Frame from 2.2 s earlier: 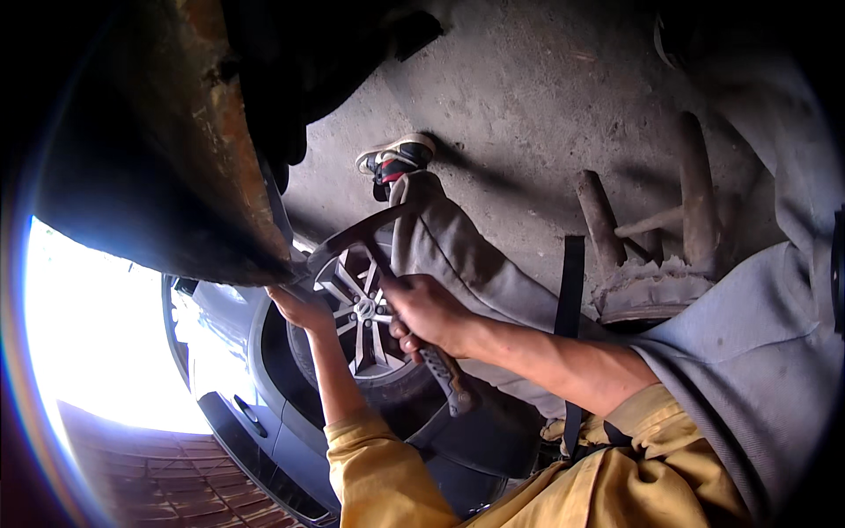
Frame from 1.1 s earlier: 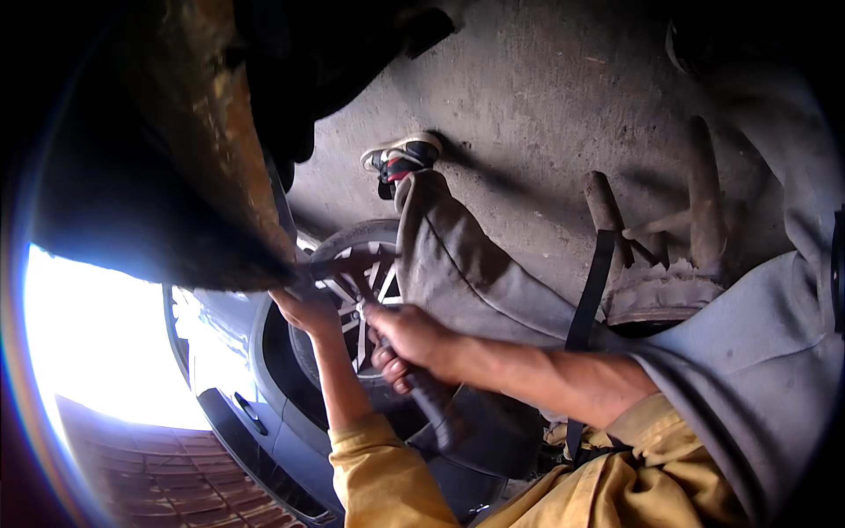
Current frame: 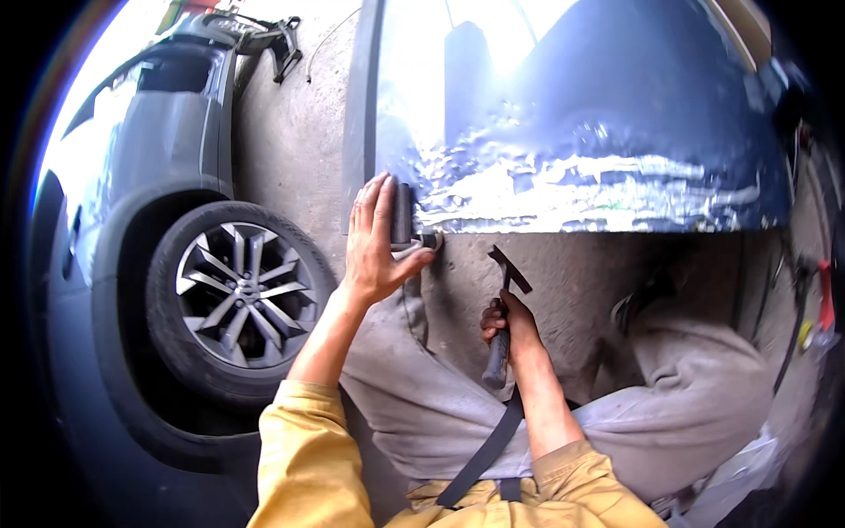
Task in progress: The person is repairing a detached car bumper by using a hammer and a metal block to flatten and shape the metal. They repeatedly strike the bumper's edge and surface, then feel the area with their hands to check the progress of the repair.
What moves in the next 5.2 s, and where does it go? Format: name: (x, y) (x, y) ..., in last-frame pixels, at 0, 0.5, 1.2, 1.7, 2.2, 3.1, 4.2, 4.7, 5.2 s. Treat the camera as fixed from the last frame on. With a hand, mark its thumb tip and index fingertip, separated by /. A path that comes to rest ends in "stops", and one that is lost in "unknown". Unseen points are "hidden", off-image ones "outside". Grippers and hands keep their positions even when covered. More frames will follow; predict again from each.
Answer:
metal hammer with black and yellow grip: (503, 301) (523, 313) (512, 322) (540, 356) (441, 251) (434, 243) (424, 227) (456, 246) (440, 239)
flat rectangular metal block: (400, 214) (331, 281) (354, 271) (428, 251) (422, 256) (420, 258) (423, 250) stops
left hand: (431, 245)/(391, 179) (287, 295)/(324, 250) (306, 274)/(364, 236) (388, 252)/(409, 225) (385, 253)/(411, 230) (389, 255)/(406, 231) (394, 249)/(409, 226) (400, 249)/(418, 227) (397, 250)/(416, 229)
right hand: (503, 289)/(499, 305) (520, 296)/(516, 310) (509, 307)/(505, 323) (534, 363)/(532, 382) (443, 275)/(455, 261) (437, 265)/(455, 261) (424, 259)/(460, 272) (450, 274)/(472, 277) (438, 257)/(462, 259)

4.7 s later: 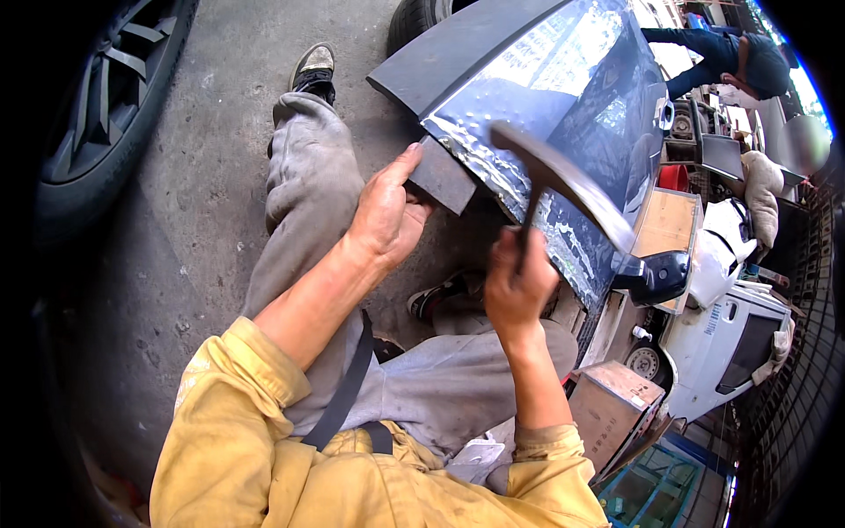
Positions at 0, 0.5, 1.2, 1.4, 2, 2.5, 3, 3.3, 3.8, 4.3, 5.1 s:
metal hammer with black and yellow grip: (529, 222) (497, 194) (469, 286) (411, 296) (383, 251) (377, 256) (371, 227) (391, 212) (407, 219) (367, 232) (370, 205)
flat rectangular metal block: (442, 176) (438, 174) (406, 182) (423, 139) (458, 131) (460, 126) (458, 96) (471, 58) (415, 68) (397, 68) (399, 71)
left hand: (414, 145)/(439, 144) (411, 143)/(436, 143) (377, 141)/(397, 144) (451, 111)/(421, 109) (452, 140)/(467, 124) (472, 135)/(487, 98) (505, 94)/(502, 68) (502, 66)/(488, 44) (411, 75)/(462, 49) (401, 66)/(463, 46) (403, 74)/(462, 45)
right hand: (499, 230)/(505, 242) (485, 204)/(495, 220) (463, 288)/(438, 301) (416, 290)/(395, 302) (402, 229)/(379, 243) (392, 238)/(375, 249) (387, 211)/(366, 225) (404, 198)/(387, 214) (415, 202)/(407, 232) (370, 222)/(373, 227) (373, 191)/(378, 203)

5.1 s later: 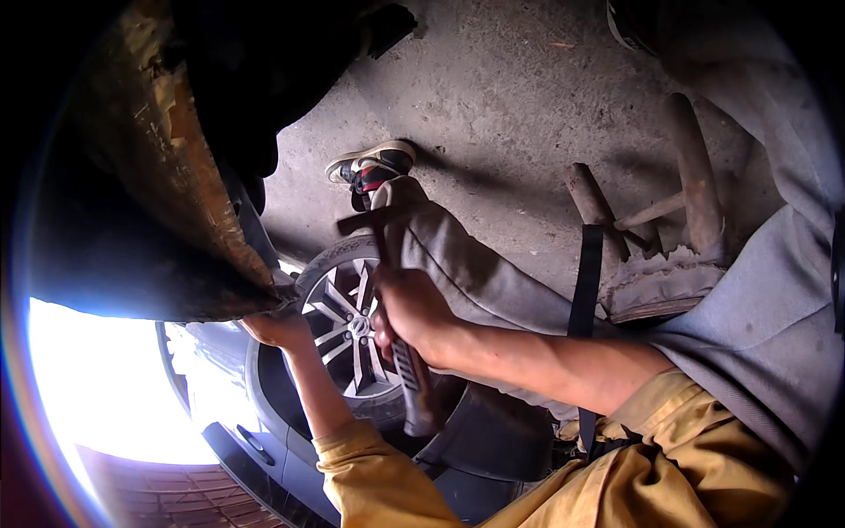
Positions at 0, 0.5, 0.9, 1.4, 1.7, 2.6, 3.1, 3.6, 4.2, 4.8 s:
metal hammer with black and yellow grip: (391, 284) (396, 294) (419, 260) (407, 268) (388, 295) (396, 289) (388, 322) (379, 316) (403, 276) (375, 339)
flat rectangular metal block: (285, 306) (283, 307) (280, 303) (287, 307) (285, 310) (284, 310) (288, 310) (279, 312) (284, 310) (269, 297)
left hand: (282, 274)/(234, 287) (273, 282)/(231, 288) (269, 277)/(231, 284) (270, 285)/(239, 287) (271, 282)/(235, 286) (271, 284)/(233, 290) (266, 295)/(240, 289) (271, 284)/(237, 285) (278, 282)/(232, 292) (237, 289)/(210, 263)
right hand: (380, 269)/(379, 300) (380, 277)/(384, 312) (412, 231)/(411, 266) (396, 248)/(400, 284) (375, 285)/(393, 310) (383, 278)/(395, 317) (372, 289)/(384, 325) (362, 316)/(390, 345) (386, 261)/(397, 302) (364, 332)/(388, 374)

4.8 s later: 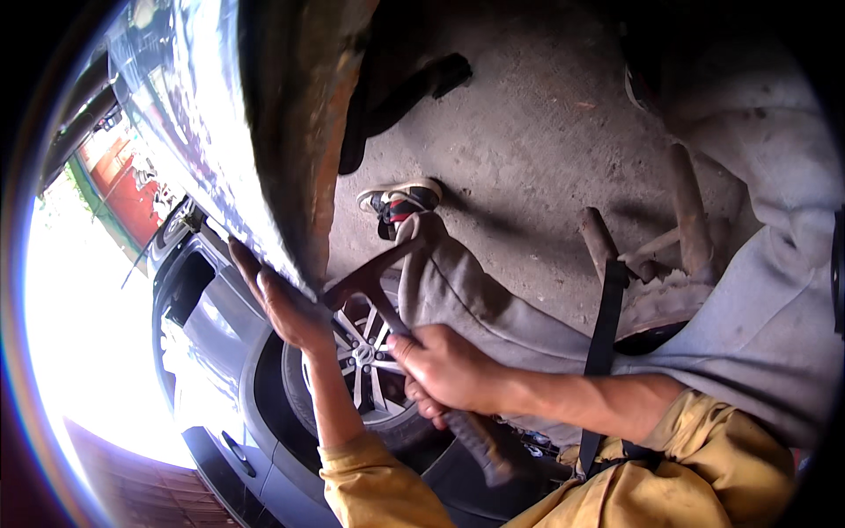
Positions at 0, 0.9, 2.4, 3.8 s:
metal hammer with black and yellow grip: (404, 341) (424, 325) (506, 231) (543, 249)
flat rectangular metal block: (298, 296) (303, 291) (291, 296) (390, 290)
left hand: (270, 281)/(246, 252) (276, 285)/(250, 244) (258, 299)/(253, 262) (367, 298)/(365, 280)
right hand: (394, 333)/(412, 375) (414, 302)/(418, 338) (490, 203)/(497, 227) (525, 238)/(535, 251)

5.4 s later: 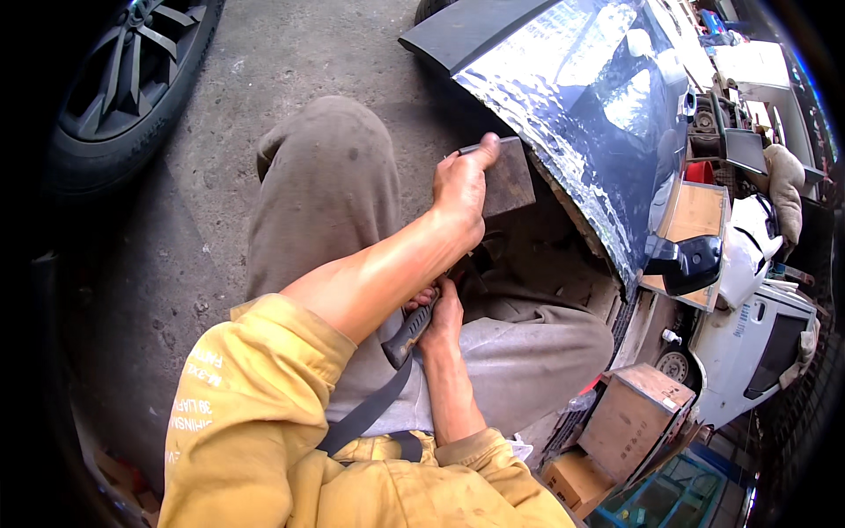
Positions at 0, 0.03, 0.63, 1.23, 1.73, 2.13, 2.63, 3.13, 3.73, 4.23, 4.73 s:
metal hammer with black and yellow grip: (437, 293) (436, 293) (434, 304) (451, 298) (531, 307) (542, 263) (547, 191) (579, 196) (543, 186) (577, 203) (557, 206)
flat rectangular metal block: (503, 176) (502, 174) (509, 169) (494, 154) (481, 140) (487, 143) (488, 146) (489, 144) (487, 154) (488, 156) (475, 147)
left hand: (484, 134)/(498, 148) (479, 130)/(496, 147) (463, 139)/(483, 142) (452, 132)/(468, 130) (430, 121)/(447, 121) (435, 132)/(452, 133) (436, 140)/(443, 135) (444, 130)/(459, 116) (438, 141)/(446, 133) (450, 131)/(468, 115) (441, 127)/(459, 113)
right hand: (440, 274)/(434, 288) (439, 274)/(433, 288) (445, 280)/(439, 292) (462, 286)/(453, 296) (533, 295)/(508, 303) (537, 253)/(515, 271) (543, 202)/(544, 214) (558, 206)/(557, 225) (533, 197)/(540, 215) (560, 206)/(558, 224) (545, 213)/(544, 224)

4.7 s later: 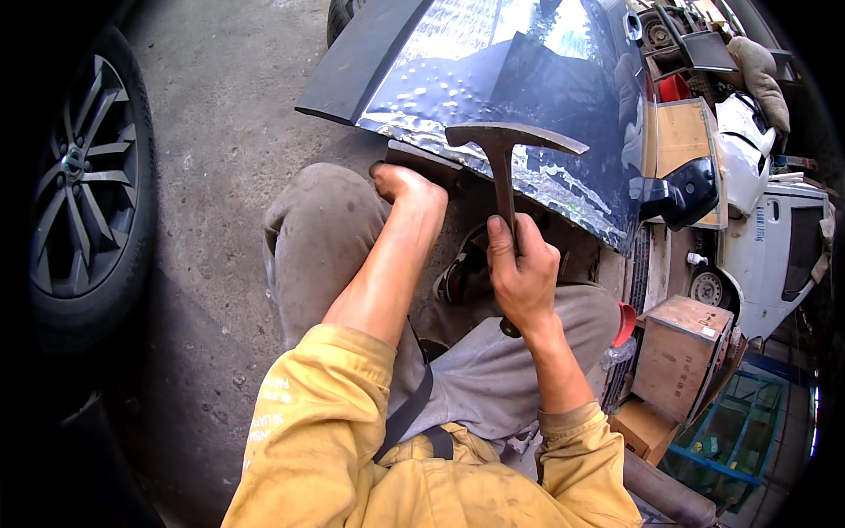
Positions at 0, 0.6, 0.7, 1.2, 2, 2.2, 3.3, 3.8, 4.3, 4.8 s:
metal hammer with black and yellow grip: (506, 209) (509, 201) (473, 204) (516, 266) (524, 260) (524, 237) (513, 205) (541, 204) (562, 215) (529, 213)
flat rectangular metal block: (422, 161) (417, 162) (408, 166) (435, 179) (452, 183) (464, 185) (465, 187) (473, 185) (476, 185) (466, 186)
left hand: (382, 156)/(396, 134) (378, 155)/(391, 129) (380, 157)/(394, 132) (408, 151)/(430, 126) (420, 164)/(441, 145) (421, 173)/(439, 159) (421, 173)/(445, 158) (422, 173)/(444, 158) (430, 167)/(453, 148) (432, 169)/(452, 152)
right hand: (493, 222)/(499, 230) (484, 216)/(495, 227) (473, 224)/(488, 233) (503, 274)/(498, 287) (511, 272)/(510, 278) (512, 251)/(513, 256) (508, 219)/(518, 231) (519, 216)/(526, 228) (539, 225)/(546, 238) (530, 232)/(544, 249)

